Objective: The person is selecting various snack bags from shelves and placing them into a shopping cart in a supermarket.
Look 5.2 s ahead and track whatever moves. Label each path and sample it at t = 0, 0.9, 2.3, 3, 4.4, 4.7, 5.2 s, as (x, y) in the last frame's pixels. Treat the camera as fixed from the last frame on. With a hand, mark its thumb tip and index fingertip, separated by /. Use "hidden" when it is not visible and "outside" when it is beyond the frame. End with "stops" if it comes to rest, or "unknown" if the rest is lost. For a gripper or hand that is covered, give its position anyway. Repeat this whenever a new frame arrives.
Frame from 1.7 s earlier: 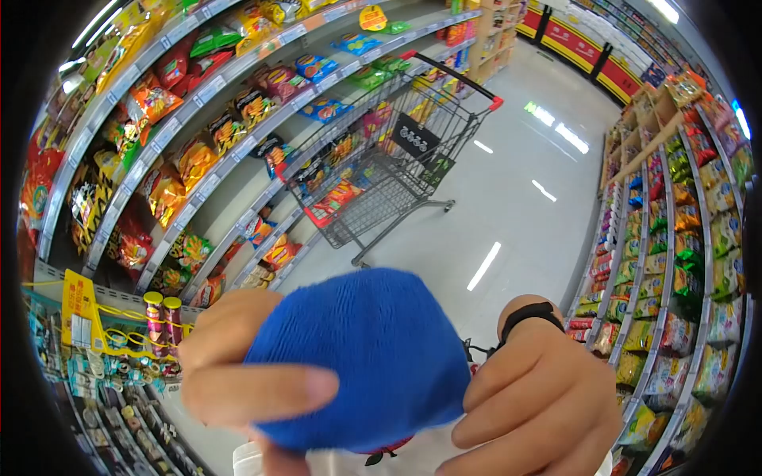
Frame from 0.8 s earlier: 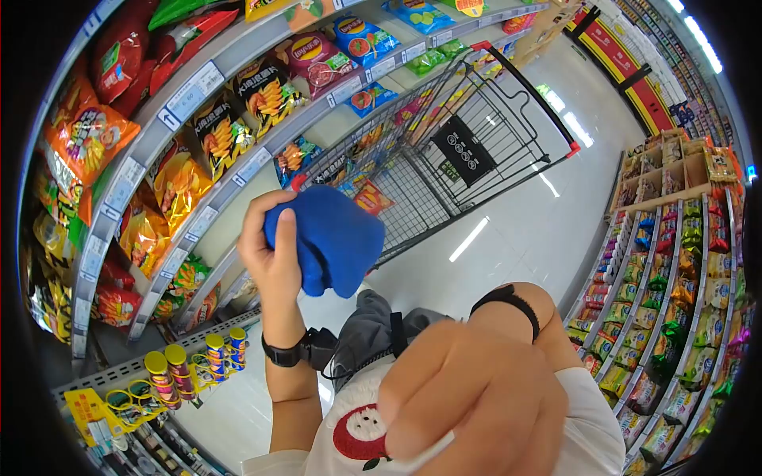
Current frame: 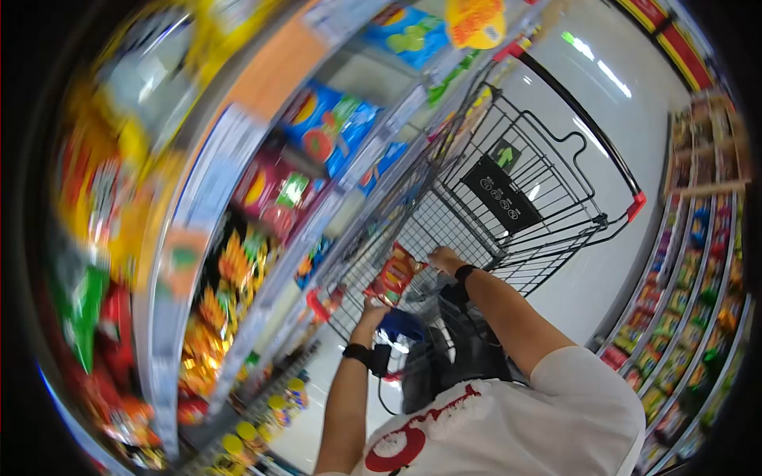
blue cloth: (402, 325) (415, 293) outside outside outside outside outside
red chip bag: (394, 275) (404, 264) outside outside (516, 464) outside outside
left hand: (389, 309)/(373, 296) (401, 286)/(403, 290) outside outside outside outside outside
right hand: (427, 257)/(431, 263) (416, 266)/(426, 273) outside outside outside/(523, 462) outside outside

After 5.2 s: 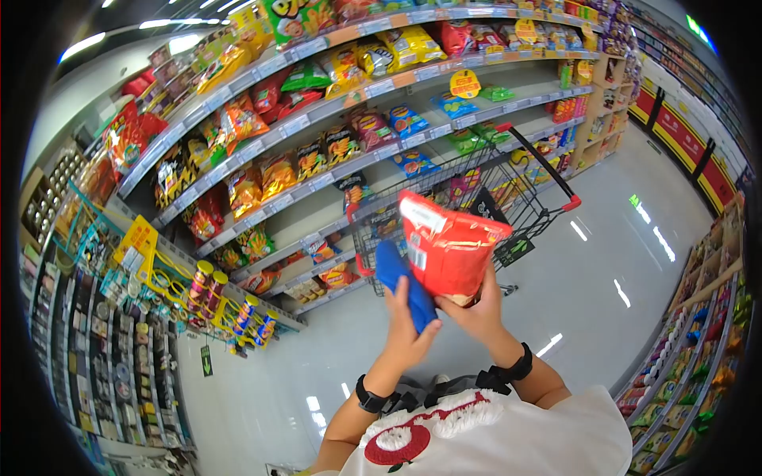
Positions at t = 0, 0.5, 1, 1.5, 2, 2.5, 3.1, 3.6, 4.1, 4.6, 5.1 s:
blue cloth: (402, 282) (409, 310) (418, 282) (431, 289) (459, 289) (448, 316) (413, 293) (412, 252) (409, 258) (406, 268) (337, 276)
red chip bag: (450, 250) (426, 271) (437, 268) (442, 257) (453, 237) (478, 247) (443, 255) (439, 233) (422, 266) stops
left hand: (442, 323)/(404, 280) (428, 313)/(400, 276) (422, 314)/(416, 276) (441, 334)/(440, 294) (467, 333)/(478, 317) (442, 309)/(439, 312) (430, 272)/(420, 244) (427, 229)/(429, 224) (412, 246)/(415, 248) (406, 257)/(406, 260) (336, 259)/(332, 258)
right hand: (439, 297)/(470, 252) (454, 315)/(465, 258) (458, 304)/(462, 260) (459, 295)/(469, 258) (474, 281)/(478, 255) (498, 256)/(493, 239) (452, 240)/(449, 246) (428, 213)/(428, 215) (418, 252)/(422, 259) (421, 250)/(429, 256) (416, 241)/(421, 242)

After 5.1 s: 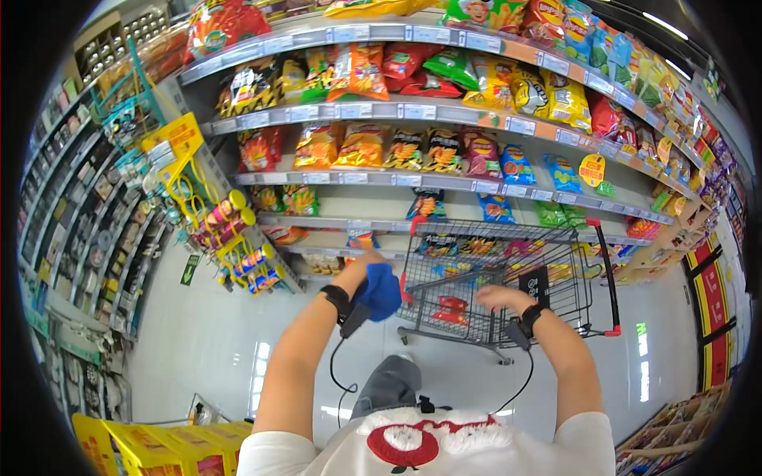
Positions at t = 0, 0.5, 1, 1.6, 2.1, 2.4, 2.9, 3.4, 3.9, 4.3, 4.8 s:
blue cloth: (379, 292) (318, 165) (325, 128) (321, 130) (342, 202) (421, 293) (460, 309) (478, 289) (457, 319) (462, 316) (502, 281)
orange snack bag: (358, 71) (358, 71) (358, 69) (354, 71) (377, 121) (475, 222) (505, 285) (499, 287) (482, 309) stops
left hand: (387, 275)/(382, 271) (334, 139)/(318, 122) (341, 104)/(333, 92) (330, 94)/(328, 89) (352, 161)/(348, 148) (445, 260)/(447, 243) (484, 299)/(483, 290) (496, 279)/(495, 282) (472, 310)/(469, 308) (474, 307)/(469, 304) (511, 265)/(512, 270)
right hand: (474, 300)/(476, 301) (393, 167)/(393, 147) (370, 90)/(393, 81) (362, 83)/(377, 88) (395, 145)/(406, 143) (487, 254)/(494, 250) (519, 300)/(520, 308) (507, 297)/(509, 304) (499, 308)/(499, 316) (505, 312)/(508, 318) (527, 278)/(519, 274)

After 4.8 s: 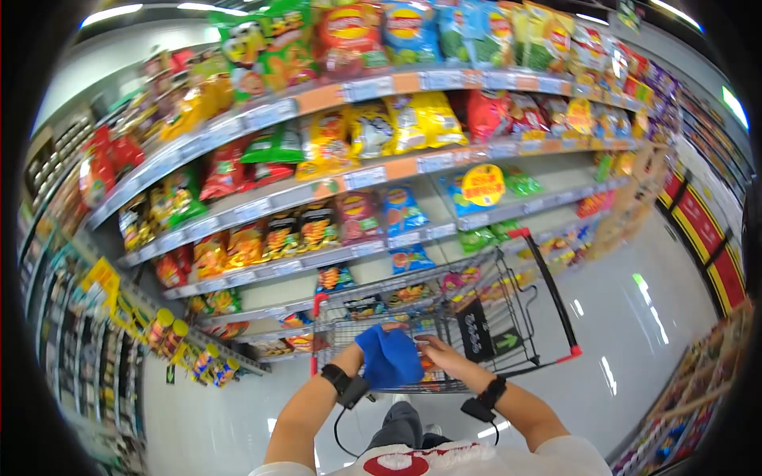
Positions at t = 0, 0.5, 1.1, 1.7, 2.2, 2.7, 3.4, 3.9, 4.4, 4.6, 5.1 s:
blue cloth: (389, 357) (296, 419) (158, 392) (119, 257) (113, 250) (100, 322) outside (395, 450) (416, 345) (409, 359) (412, 350)
black and yellow chip bag: (137, 223) (137, 223) (137, 223) (137, 223) (134, 227) (134, 305) (308, 443) (399, 392) (408, 331) (403, 346) (401, 345)
left hand: (396, 338)/(400, 341) (310, 377)/(313, 373) (170, 373)/(172, 368) (130, 264)/(121, 253) (133, 248)/(114, 237) (130, 323)/(117, 300) (288, 446)/(289, 425) (378, 406)/(380, 382) (392, 339)/(392, 323) (390, 357)/(389, 340) (388, 358)/(385, 346)
right hand: (420, 346)/(415, 340) (308, 406)/(306, 392) (175, 393)/(175, 375) (145, 271)/(148, 235) (137, 263)/(145, 234) (133, 337)/(140, 307) outside/(328, 468) (417, 428)/(431, 415) (417, 342)/(425, 342) (410, 357)/(415, 357) (414, 346)/(411, 349)

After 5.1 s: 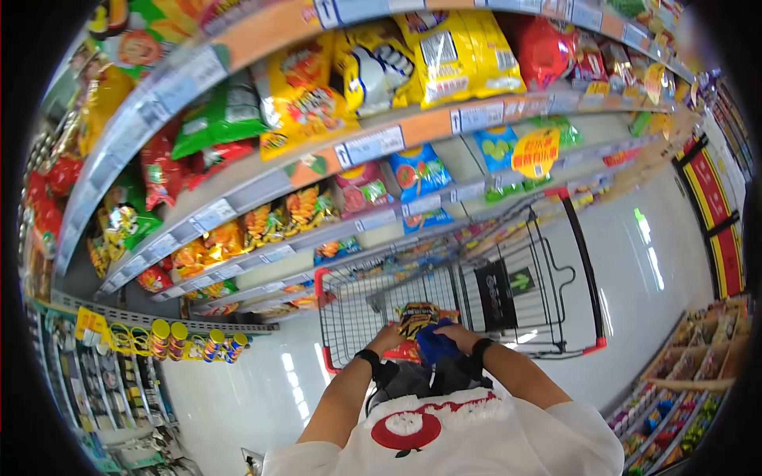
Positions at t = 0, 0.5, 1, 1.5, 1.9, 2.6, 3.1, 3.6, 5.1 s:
blue cloth: (436, 342) (463, 291) (568, 298) (601, 322) (666, 300) (592, 302) (589, 302) (578, 310) (578, 310)
yellow thumbs-up snack bag: (462, 55) (462, 55) (462, 55) (462, 55) (462, 55) (462, 55) (462, 55) (462, 55) (556, 94)
left hand: (406, 338)/(401, 322) (445, 300)/(441, 288) (562, 288)/(562, 274) (613, 307)/(614, 300) (660, 242)/(657, 242) (555, 269)/(554, 270) (528, 272)/(525, 273) (465, 126)/(443, 96) (502, 156)/(477, 113)
right hand: (436, 330)/(432, 331) (480, 272)/(467, 272) (586, 293)/(587, 294) (606, 324)/(609, 320) (669, 332)/(671, 332) (586, 347)/(590, 342) (570, 328)/(578, 323) (556, 156)/(561, 131) (583, 118)/(584, 98)

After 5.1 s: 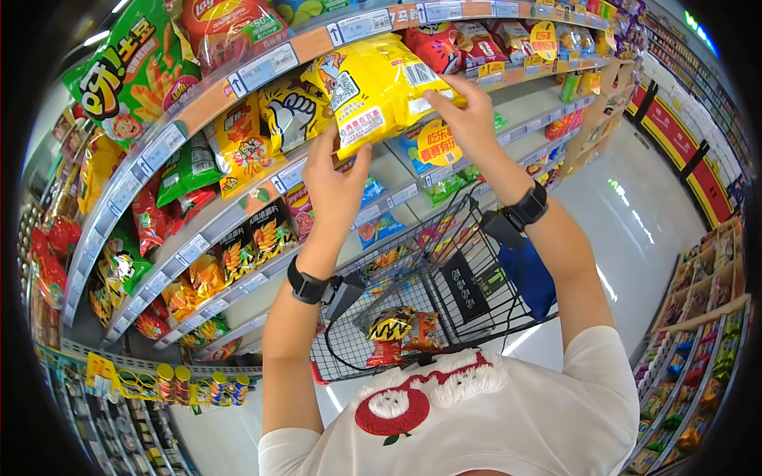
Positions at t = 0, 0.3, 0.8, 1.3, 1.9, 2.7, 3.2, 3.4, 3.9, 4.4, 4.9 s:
yellow thumbs-up snack bag: (379, 90) (392, 125) (392, 246) (413, 296) (438, 321) stops
yellow thumbs-up snack bag: (294, 115) (294, 115) (294, 115) (294, 115) (294, 115) (292, 110) (325, 139) (377, 260) (405, 293) (417, 305) (402, 296)
left hand: (366, 148)/(340, 125) (385, 216)/(361, 186) (401, 315)/(383, 291) (408, 322)/(405, 311) (401, 314)/(399, 309) (281, 144)/(263, 146) (282, 191)/(274, 172) (330, 299)/(326, 280) (385, 317)/(383, 318) (385, 305)/(389, 306) (242, 215)/(233, 206)
right hand: (427, 97)/(430, 81) (462, 157)/(468, 128) (454, 273)/(458, 254) (437, 311)/(445, 306) (434, 313)/(436, 306) (324, 122)/(335, 95) (396, 122)/(393, 89) (444, 250)/(444, 220) (428, 306)/(432, 300) (428, 322)/(432, 316) (335, 208)/(331, 199)

